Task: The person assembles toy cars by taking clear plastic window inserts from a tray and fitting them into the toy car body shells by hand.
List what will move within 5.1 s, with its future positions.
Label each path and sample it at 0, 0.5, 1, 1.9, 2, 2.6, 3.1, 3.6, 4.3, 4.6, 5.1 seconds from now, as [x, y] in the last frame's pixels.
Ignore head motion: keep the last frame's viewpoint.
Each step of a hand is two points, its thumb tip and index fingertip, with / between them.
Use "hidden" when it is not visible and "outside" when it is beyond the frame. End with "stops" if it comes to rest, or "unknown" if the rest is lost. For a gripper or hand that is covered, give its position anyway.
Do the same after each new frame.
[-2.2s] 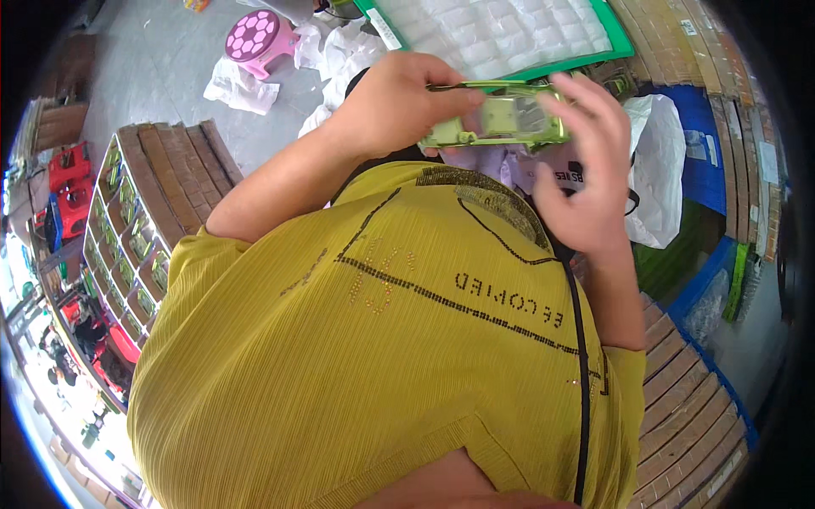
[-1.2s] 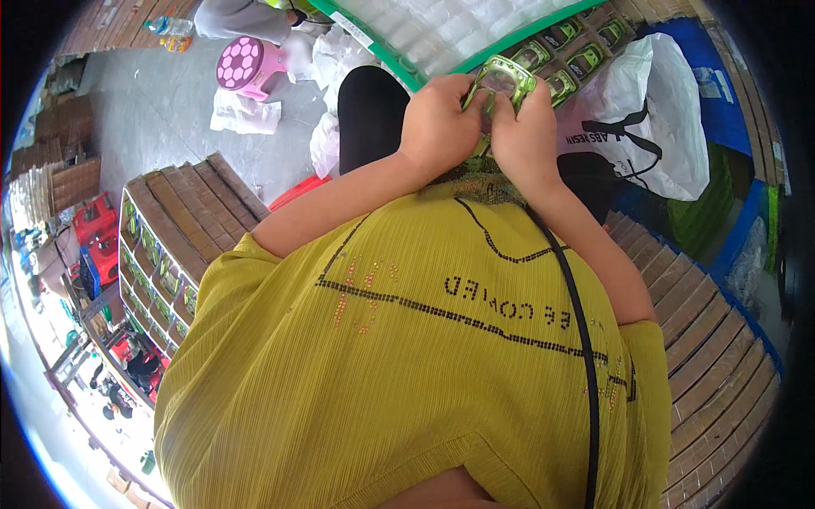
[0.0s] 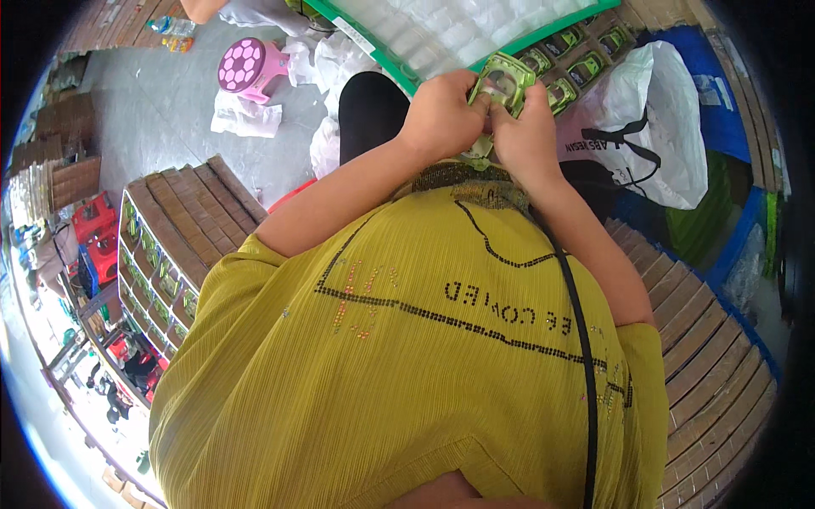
green toy car body shell: [494, 104] [443, 21] outside hidden hidden hidden hidden hidden hidden hidden outside
clear plastic window insert: [498, 92] outside hidden hidden hidden hidden hidden hidden hidden hidden hidden
left hand: [483, 98]/[476, 91] outside unknown
right hand: [493, 100]/[511, 78] outside unknown

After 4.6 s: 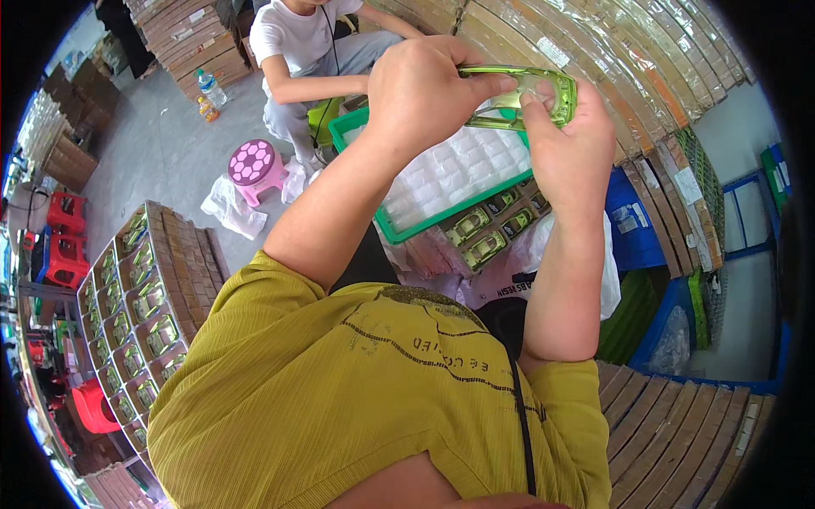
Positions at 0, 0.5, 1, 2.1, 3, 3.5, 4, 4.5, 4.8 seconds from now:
green toy car body shell: [504, 98] [493, 106] [505, 119] [458, 192] [452, 190] [443, 199] [410, 213] [382, 235] [362, 242]
clear plastic window insert: [521, 95] [504, 105] [512, 118] [468, 184] [460, 185] [448, 185] [463, 180] [472, 177] [451, 156]
left hand: [504, 86]/[478, 76] [492, 105]/[467, 95] [482, 106]/[478, 93] [462, 149]/[486, 187] [462, 150]/[481, 187] [455, 159]/[469, 168] [418, 191]/[432, 206] [385, 215]/[398, 226] [367, 226]/[376, 234]
right hand: [529, 98]/[546, 86] [514, 110]/[525, 105] [530, 125]/[537, 114] [485, 168]/[492, 158] [477, 172]/[486, 156] [467, 173]/[475, 156] [513, 167]/[523, 166] [489, 179]/[490, 181] [462, 154]/[464, 157]

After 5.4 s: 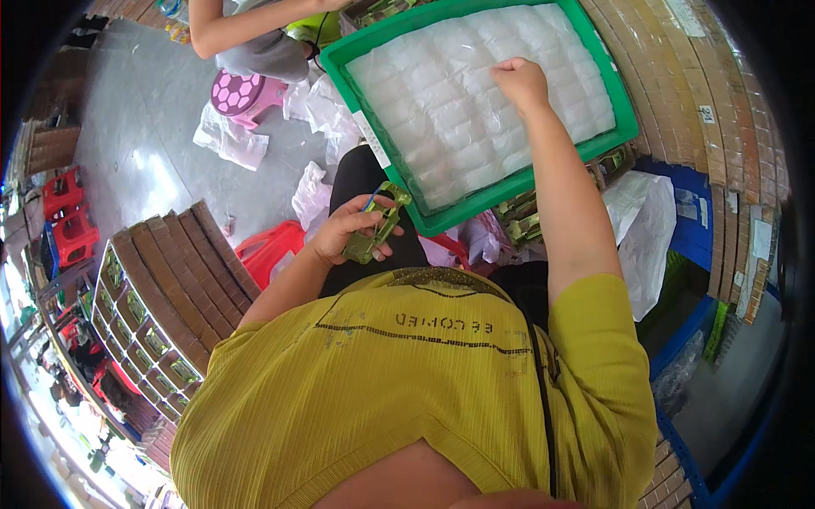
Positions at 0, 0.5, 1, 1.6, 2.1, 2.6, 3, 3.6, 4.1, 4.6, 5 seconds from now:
green toy car body shell: [376, 223] [374, 217] [459, 223] [473, 236] [479, 273] [483, 276] [484, 268] [487, 276] [490, 281] [492, 276] [492, 271]
clear plastic window insert: hidden [506, 122] [511, 219] [543, 233] [525, 268] [506, 268] [502, 266] [499, 270] [499, 283] [499, 274] [504, 271]
left hand: [377, 213]/[392, 204] [375, 213]/[385, 192] [454, 224]/[487, 202] [475, 236]/[499, 216] [479, 254]/[498, 256] [478, 253]/[482, 257] [471, 228]/[479, 240] [486, 242]/[484, 251] [482, 250]/[486, 253] [478, 254]/[482, 255] [488, 271]/[465, 252]
right hand: [491, 73]/[496, 70] [500, 102]/[503, 97] [518, 187]/[519, 178] [550, 251]/[553, 243] [555, 273]/[559, 257] [535, 268]/[538, 256] [531, 269]/[534, 260] [523, 272]/[523, 265] [520, 279]/[532, 278] [525, 265]/[544, 263] [512, 275]/[527, 255]

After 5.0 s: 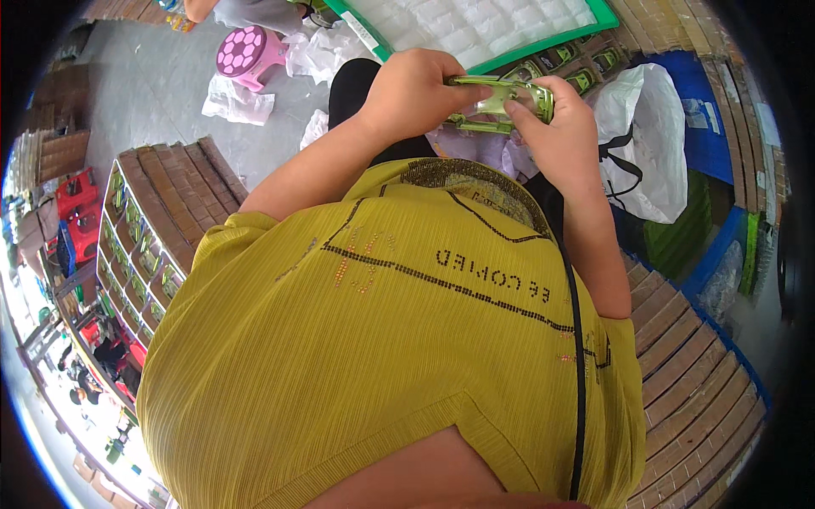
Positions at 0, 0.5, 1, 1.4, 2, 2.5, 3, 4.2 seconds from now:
green toy car body shell: [490, 104] [489, 104] [487, 98] [503, 80] [498, 69] [491, 78] [478, 73] [486, 78]
clear plastic window insert: [503, 102] [504, 101] [501, 96] [522, 79] [518, 64] [511, 70] [497, 56] [509, 61]
left hand: [484, 97]/[458, 92] [495, 95]/[459, 89] [491, 90]/[459, 89] [489, 33]/[475, 53] outside/[483, 24] [443, 5]/[510, 69] [439, 19]/[505, 67] [467, 33]/[496, 71]
right hand: [512, 102]/[524, 89] [511, 98]/[523, 77] [512, 95]/[523, 74] [560, 67]/[549, 48] [588, 50]/[561, 16] [581, 38]/[548, 18] [591, 50]/[581, 40] [546, 55]/[554, 48]

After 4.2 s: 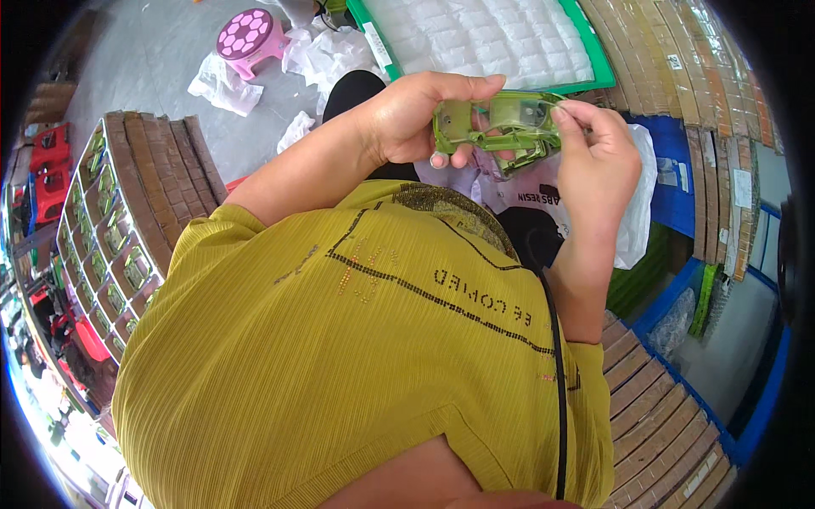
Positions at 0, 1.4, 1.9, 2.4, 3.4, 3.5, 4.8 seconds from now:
green toy car body shell: [499, 123] [489, 124] [487, 115] [488, 101] [487, 100] [487, 100] [397, 15]
clear plastic window insert: [523, 113] [631, 138] [628, 132] [624, 130] [614, 129] [614, 129] [631, 186]
left hand: [498, 81]/[509, 119] [464, 57]/[515, 133] [459, 51]/[496, 124] [456, 42]/[519, 115] [459, 52]/[517, 117] [459, 52]/[517, 116] [387, 14]/[379, 12]
right hand: [557, 114]/[565, 109] [656, 159]/[655, 156] [652, 154]/[652, 153] [648, 150]/[648, 149] [639, 149]/[639, 147] [639, 149]/[639, 148] [636, 198]/[634, 198]

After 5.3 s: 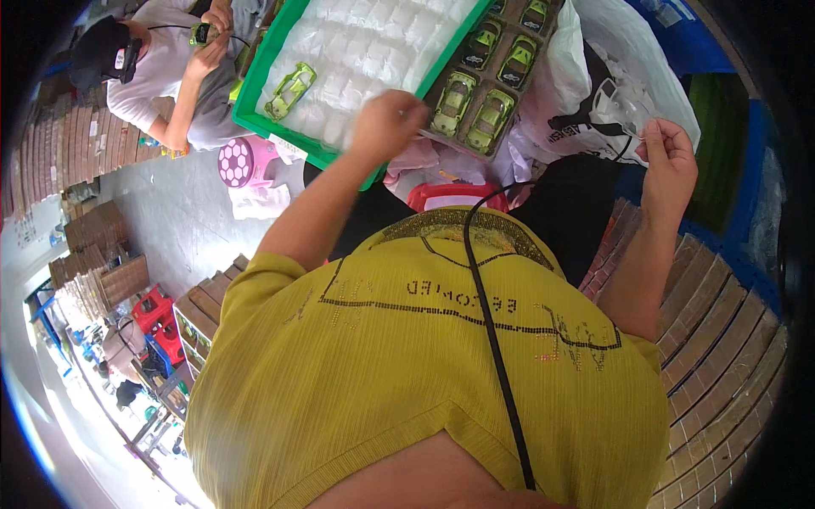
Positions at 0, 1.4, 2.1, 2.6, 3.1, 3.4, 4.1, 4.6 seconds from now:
clear plastic window insert: [624, 108] [609, 142] [546, 196] [525, 192] [558, 181] [560, 181] [559, 179] [561, 168]
green toy car body shell with black hood: [489, 121] [490, 99] [510, 121] [485, 125] [501, 123] stops
left hand: [416, 110]/[410, 104] [492, 101]/[522, 111] [510, 120]/[545, 141] [481, 129]/[491, 132] [491, 109]/[478, 107] [512, 68]/[500, 66] [518, 73]/[507, 68] [516, 65]/[509, 56]
right hand: [650, 121]/[648, 121] [633, 149]/[632, 148] [575, 179]/[583, 175] [550, 185]/[556, 179] [583, 178]/[586, 171] [584, 178]/[585, 173] [586, 172]/[587, 169] [583, 167]/[584, 164]

